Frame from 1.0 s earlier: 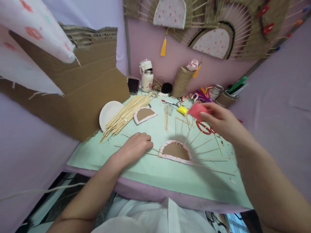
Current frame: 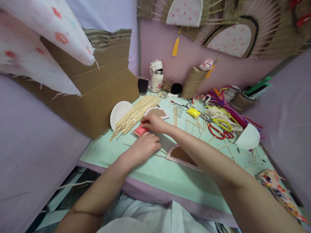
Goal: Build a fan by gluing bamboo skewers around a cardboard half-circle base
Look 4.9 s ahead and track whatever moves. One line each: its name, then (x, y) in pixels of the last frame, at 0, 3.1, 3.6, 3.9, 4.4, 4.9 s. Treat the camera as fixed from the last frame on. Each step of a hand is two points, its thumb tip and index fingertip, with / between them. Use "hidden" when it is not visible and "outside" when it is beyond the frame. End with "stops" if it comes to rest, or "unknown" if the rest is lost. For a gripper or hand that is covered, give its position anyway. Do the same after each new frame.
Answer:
floral hot glue gun: (277, 189) (277, 182) (257, 175) (243, 170) (210, 158) (192, 153)
bamboo skewer: hidden hidden (181, 76) (156, 84) (161, 114) (161, 127)
right hand: (142, 126)/(141, 126) (271, 188)/(279, 183) unknown

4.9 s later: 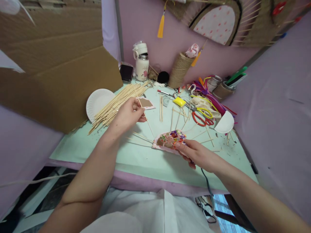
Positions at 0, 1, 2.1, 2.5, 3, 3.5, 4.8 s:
floral hot glue gun: (174, 140) (167, 141) (169, 141) (169, 142) (218, 144) (242, 159) (249, 166)
bamboo skewer: (145, 116) (143, 115) (143, 114) (143, 115) (146, 118) (148, 117) (145, 129)
left hand: (145, 110)/(141, 107) (144, 111)/(138, 103) (144, 112)/(139, 103) (143, 111)/(139, 103) (144, 112)/(140, 102) (151, 116)/(152, 114) (140, 121)/(144, 123)
right hand: (174, 142)/(181, 154) (169, 142)/(178, 152) (172, 143)/(180, 153) (171, 145)/(179, 154) (211, 149)/(209, 146) (241, 162)/(248, 159) (165, 153)/(163, 148)

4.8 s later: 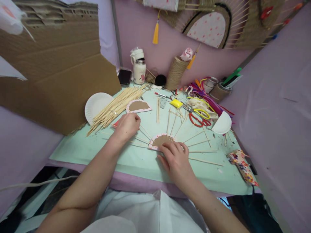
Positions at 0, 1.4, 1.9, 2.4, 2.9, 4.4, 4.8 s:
left hand: (136, 122)/(140, 125) (134, 126)/(136, 129) (135, 126)/(135, 131) (141, 126)/(138, 127) (146, 132)/(147, 137) stops
right hand: (161, 154)/(158, 149) (164, 154)/(158, 150) (162, 149)/(157, 147) (163, 144)/(159, 143) (164, 153)/(159, 151) (160, 152)/(157, 149) (161, 151)/(156, 148)

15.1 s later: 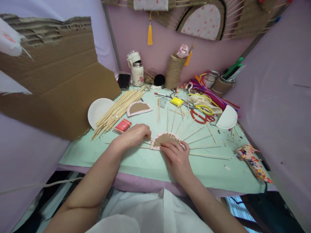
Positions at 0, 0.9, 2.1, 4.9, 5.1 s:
floral hot glue gun: (252, 161) (252, 161) (252, 161) (248, 154) (245, 153)
left hand: (145, 137)/(146, 142) (145, 137)/(146, 142) (145, 137)/(145, 143) (156, 95)/(157, 96) (151, 93)/(151, 92)
right hand: (165, 150)/(160, 149) (165, 149)/(159, 149) (165, 149)/(160, 149) (246, 157)/(249, 150) (241, 157)/(251, 152)

